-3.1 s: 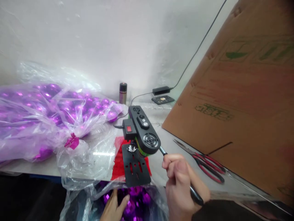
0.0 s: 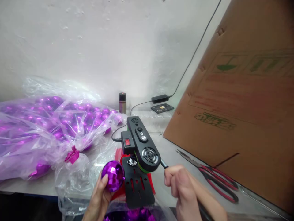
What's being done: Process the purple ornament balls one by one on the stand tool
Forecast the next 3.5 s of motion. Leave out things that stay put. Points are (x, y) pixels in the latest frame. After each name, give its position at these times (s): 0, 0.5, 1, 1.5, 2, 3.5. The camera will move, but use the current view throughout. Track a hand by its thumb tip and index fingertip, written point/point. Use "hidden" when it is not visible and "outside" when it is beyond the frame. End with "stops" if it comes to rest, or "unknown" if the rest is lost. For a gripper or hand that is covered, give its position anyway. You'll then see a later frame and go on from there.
purple faceted ornament ball: (113, 176) (132, 180) (135, 179) (133, 178) (138, 181) (140, 181)
black-handled drill press lever: (167, 168) (168, 169) (168, 168) (168, 167) (167, 168) (166, 175)
left hand: (106, 169)/(111, 164) (134, 186)/(125, 165) (137, 185)/(130, 164) (135, 185)/(129, 164) (142, 190)/(133, 167) (142, 189)/(135, 166)
right hand: (176, 167)/(167, 198) (178, 171)/(169, 200) (182, 167)/(167, 197) (182, 168)/(170, 199) (183, 169)/(168, 197) (180, 188)/(167, 210)

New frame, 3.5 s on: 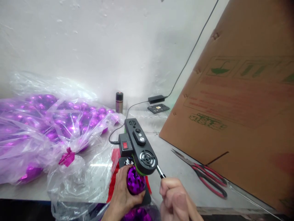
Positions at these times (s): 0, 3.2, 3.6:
purple faceted ornament ball: hidden (119, 184) (130, 181)
black-handled drill press lever: (163, 176) (166, 170) (165, 170)
left hand: (138, 188)/(132, 166) (120, 185)/(111, 169) (132, 187)/(127, 165)
right hand: (176, 189)/(163, 211) (179, 167)/(167, 202) (179, 171)/(169, 204)

